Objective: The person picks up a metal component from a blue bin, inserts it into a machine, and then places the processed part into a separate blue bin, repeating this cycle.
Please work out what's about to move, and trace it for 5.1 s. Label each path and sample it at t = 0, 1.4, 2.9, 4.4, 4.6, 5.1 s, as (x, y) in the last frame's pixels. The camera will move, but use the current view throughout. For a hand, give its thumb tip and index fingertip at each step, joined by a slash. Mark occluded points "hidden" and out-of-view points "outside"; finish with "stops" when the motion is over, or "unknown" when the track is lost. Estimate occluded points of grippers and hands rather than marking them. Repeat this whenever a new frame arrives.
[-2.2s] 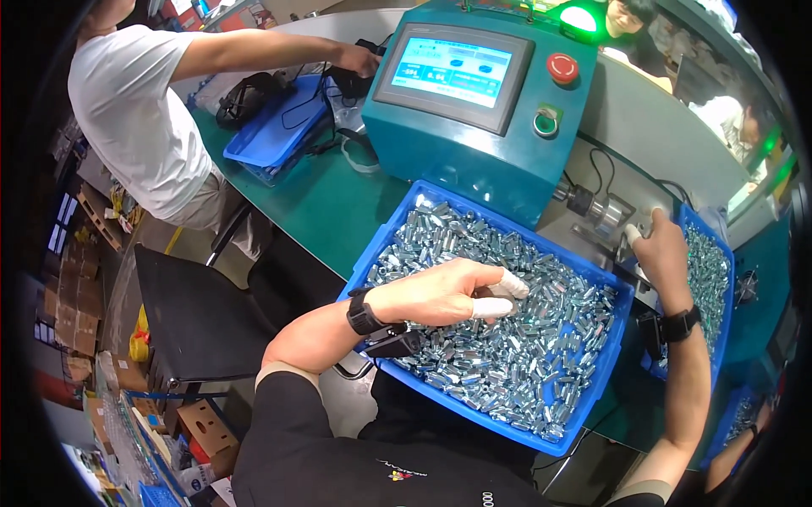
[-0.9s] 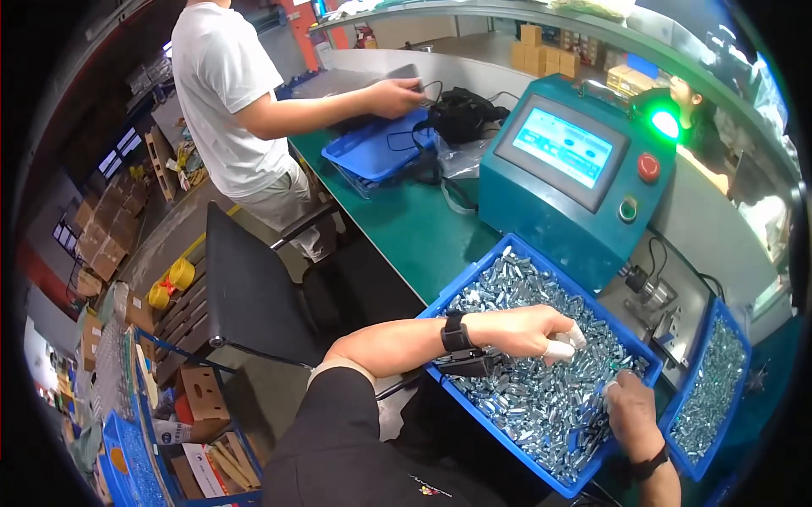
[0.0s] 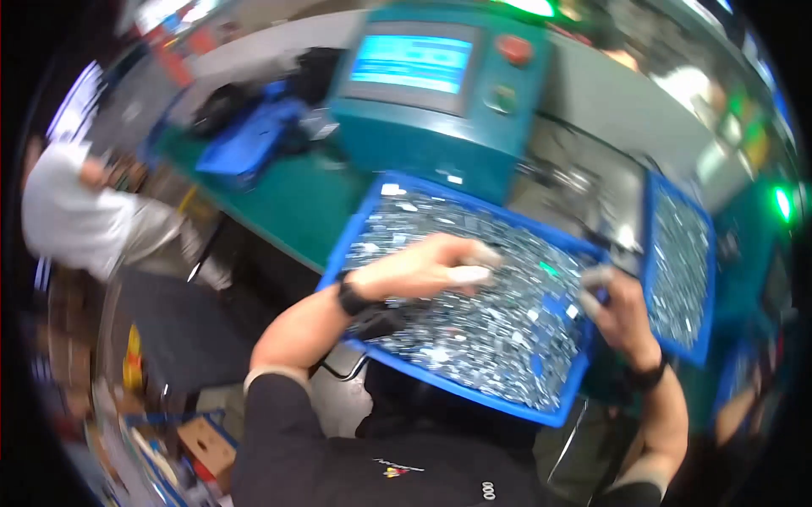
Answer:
sliding metal fixture block: (615, 232) (615, 232) (605, 218) (586, 204) (586, 204) (604, 211)
small silver metal component: hidden (610, 208) (607, 211) (585, 198) (585, 197) (604, 190)
left hand: (485, 274)/(497, 263) (495, 279)/(504, 267) (483, 284)/(496, 272) (469, 276)/(480, 267) (467, 275)/(481, 265) (478, 282)/(494, 267)
right hand: (585, 296)/(588, 284) (616, 228)/(617, 211) (615, 235)/(613, 213) (593, 237)/(588, 206) (595, 229)/(589, 206) (601, 195)/(613, 189)

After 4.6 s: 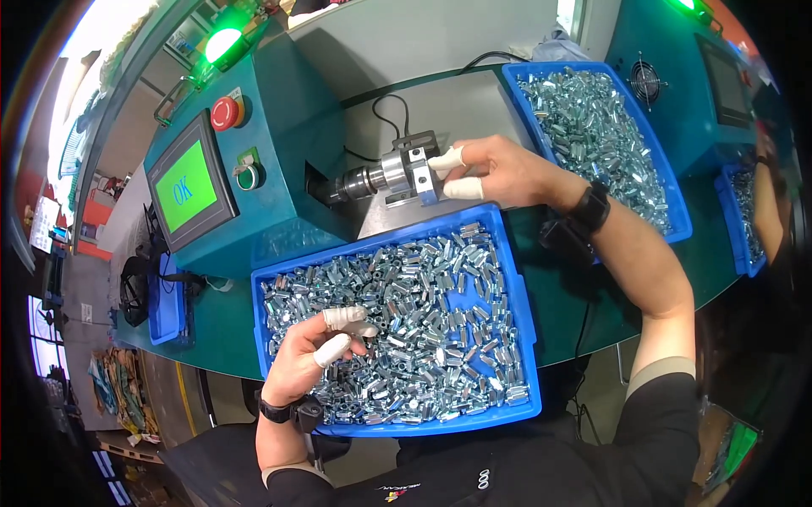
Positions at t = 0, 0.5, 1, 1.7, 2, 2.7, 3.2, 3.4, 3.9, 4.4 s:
sliding metal fixture block: (421, 176) (449, 165) (456, 171) stops
small silver metal component: (419, 166) (439, 138) hidden hidden hidden hidden hidden hidden hidden hidden
small silver metal component: hidden hidden hidden hidden (487, 257) (468, 141) (462, 151) (457, 149) (449, 157) (460, 155)
left hand: (347, 337)/(360, 312) (357, 339)/(368, 310) (364, 337)/(376, 310) (365, 337)/(378, 310) (377, 355)/(396, 327) (366, 375)/(381, 341) (366, 362)/(382, 334) (371, 362)/(388, 336) (372, 356)/(392, 331) (377, 356)/(395, 333)
right hand: (451, 192)/(433, 169) (435, 149)/(452, 127) (480, 141)/(487, 117) (502, 255)/(494, 251) (506, 268)/(498, 265) (476, 144)/(480, 134) (464, 152)/(470, 150) (460, 143)/(465, 145) (458, 168)/(466, 152) (472, 177)/(472, 158)

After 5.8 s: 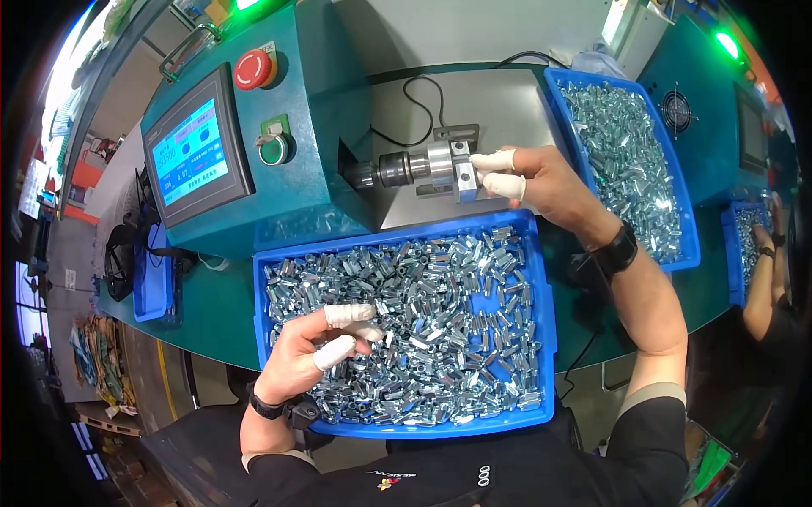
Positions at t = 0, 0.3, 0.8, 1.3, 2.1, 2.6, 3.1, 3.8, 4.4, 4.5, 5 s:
sliding metal fixture block: (463, 171) (464, 171) (496, 172) (496, 172) (496, 172) (496, 172) (496, 172) (496, 167) (473, 170) (466, 169) (465, 170)
small silver metal component: (462, 162) (462, 160) (489, 131) hidden hidden hidden hidden hidden hidden hidden hidden
small silver metal component: hidden hidden hidden hidden hidden (500, 136) (497, 139) (501, 151) (474, 156) (467, 157) (464, 161)
left hand: (353, 340)/(367, 310) (355, 341)/(369, 310) (352, 327)/(368, 300) (361, 329)/(377, 304) (364, 331)/(381, 305) (367, 336)/(385, 309) (363, 337)/(381, 310) (360, 337)/(380, 309) (362, 337)/(380, 312) (361, 335)/(378, 310) (348, 334)/(365, 308)
right hand: (486, 184)/(470, 163) (490, 179)/(472, 164) (487, 141)/(495, 139) (535, 128)/(545, 114) (491, 247)/(479, 243) (510, 144)/(509, 130) (507, 145)/(506, 134) (515, 169)/(511, 151) (495, 179)/(485, 156) (491, 176)/(479, 157) (494, 174)/(475, 164)

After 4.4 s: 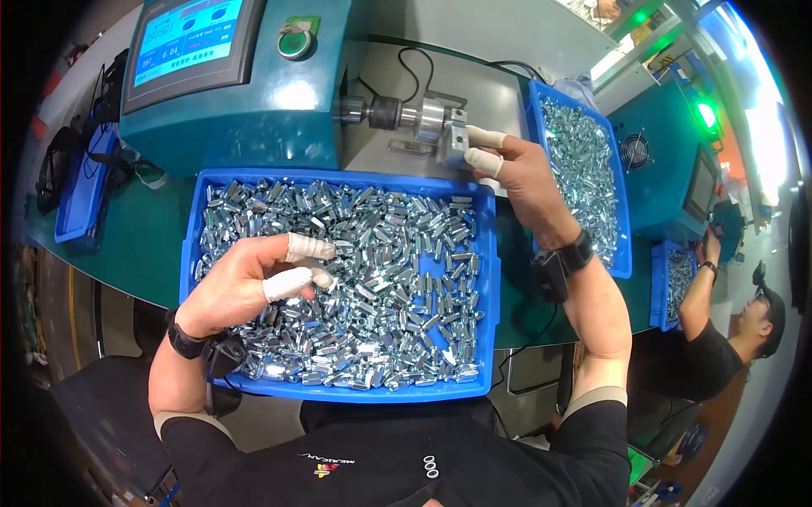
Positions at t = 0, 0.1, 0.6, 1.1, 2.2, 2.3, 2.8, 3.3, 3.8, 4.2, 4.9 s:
sliding metal fixture block: (454, 137) (448, 134) (446, 135) (445, 134) (475, 142) (475, 142) (475, 142) (475, 142) (475, 142) (474, 143) (454, 137)
small silver metal component: (455, 127) (449, 126) (445, 128) (445, 125) (557, 129) (557, 129) hidden hidden hidden hidden hidden
small silver metal component: hidden hidden hidden hidden hidden hidden hidden (486, 123) (480, 125) (479, 131) (455, 126)
left hand: (308, 276)/(329, 254) (307, 275)/(327, 252) (291, 272)/(313, 249) (297, 268)/(314, 247) (300, 259)/(323, 242) (300, 259)/(322, 242) (308, 265)/(328, 244) unknown
right hand: (472, 151)/(463, 131) (468, 147)/(457, 130) (470, 147)/(452, 135) (470, 147)/(450, 135) (551, 139)/(567, 119) (560, 148)/(575, 130) (463, 210)/(463, 201) (497, 134)/(497, 126) (491, 132)/(489, 121) (489, 148)/(486, 133) (474, 151)/(462, 133)

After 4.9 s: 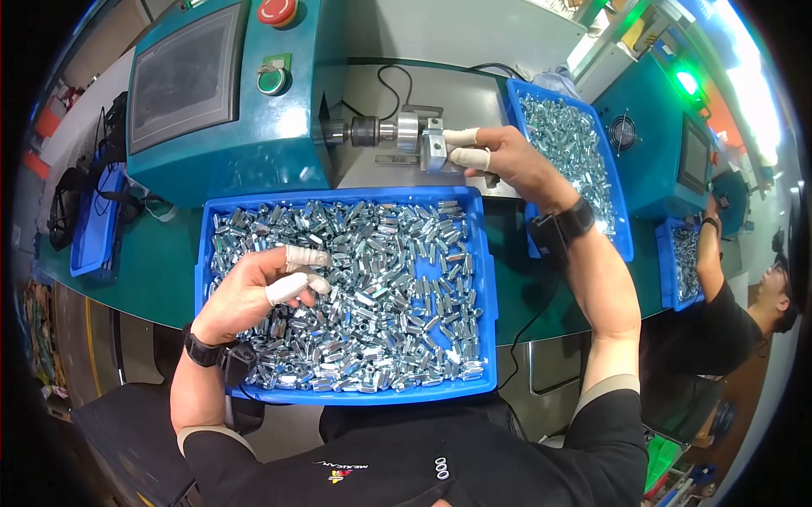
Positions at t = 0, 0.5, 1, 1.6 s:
sliding metal fixture block: (433, 144) (425, 146) (432, 144) (450, 146)
left hand: (305, 277)/(324, 260) (296, 273)/(312, 257) (290, 279)/(308, 258) (287, 278)/(304, 255)
right hand: (454, 155)/(442, 140) (450, 160)/(434, 144) (457, 156)/(439, 144) (471, 162)/(454, 147)

